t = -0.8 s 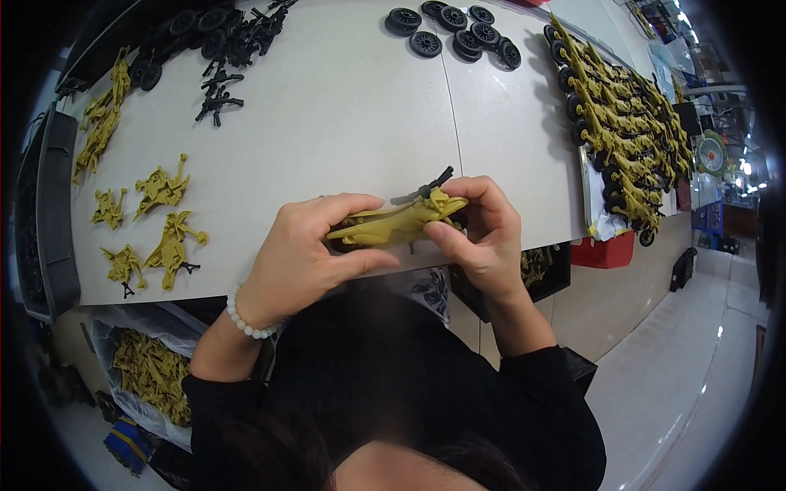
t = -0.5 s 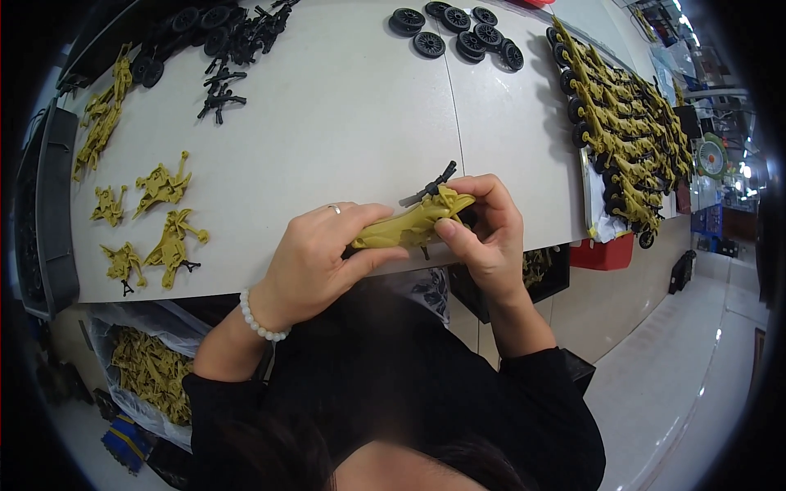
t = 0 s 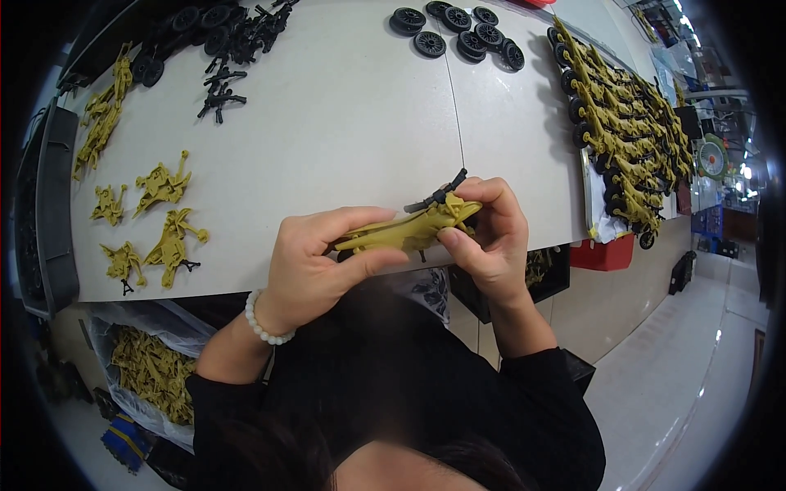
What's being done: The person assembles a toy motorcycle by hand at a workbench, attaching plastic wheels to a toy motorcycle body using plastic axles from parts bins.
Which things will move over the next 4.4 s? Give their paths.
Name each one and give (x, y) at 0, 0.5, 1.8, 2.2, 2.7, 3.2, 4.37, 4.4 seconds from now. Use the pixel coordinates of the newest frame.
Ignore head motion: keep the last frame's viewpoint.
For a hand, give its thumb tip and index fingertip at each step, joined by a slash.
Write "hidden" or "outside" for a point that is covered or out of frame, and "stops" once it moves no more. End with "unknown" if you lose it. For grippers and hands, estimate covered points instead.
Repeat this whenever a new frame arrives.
right hand: (436, 236)/(454, 192) (429, 224)/(444, 169) (422, 224)/(425, 195) (422, 223)/(424, 199) (433, 231)/(426, 201) (432, 236)/(429, 204) (423, 227)/(421, 210) (423, 229)/(422, 210)

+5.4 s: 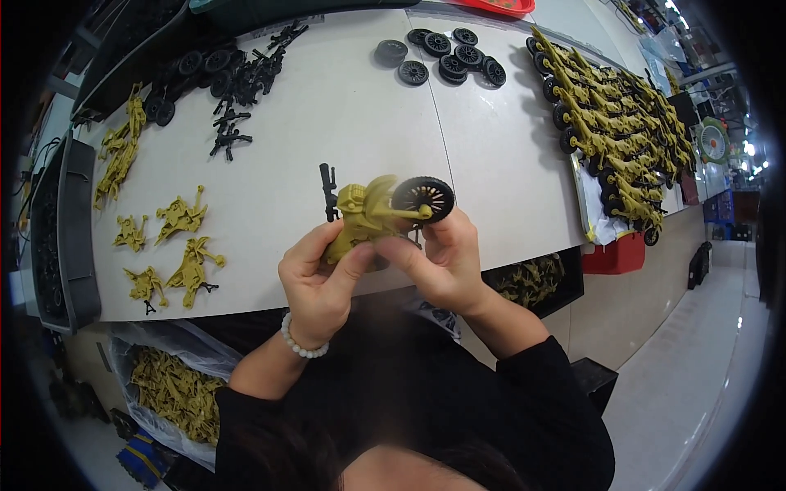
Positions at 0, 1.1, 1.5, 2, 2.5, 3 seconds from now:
yellow toy motorcycle: (362, 221) (356, 214) (400, 238) (564, 190) (602, 165) (621, 186)
left hand: (363, 250)/(354, 218) (363, 236)/(359, 210) (389, 258)/(380, 244) (435, 284)/(417, 204) (413, 264)/(408, 202) (362, 262)/(357, 224)
right hand: (377, 245)/(381, 209) (382, 230)/(390, 209) (413, 253)/(421, 179) (567, 195)/(579, 160) (598, 162)/(614, 143) (560, 165)/(570, 133)

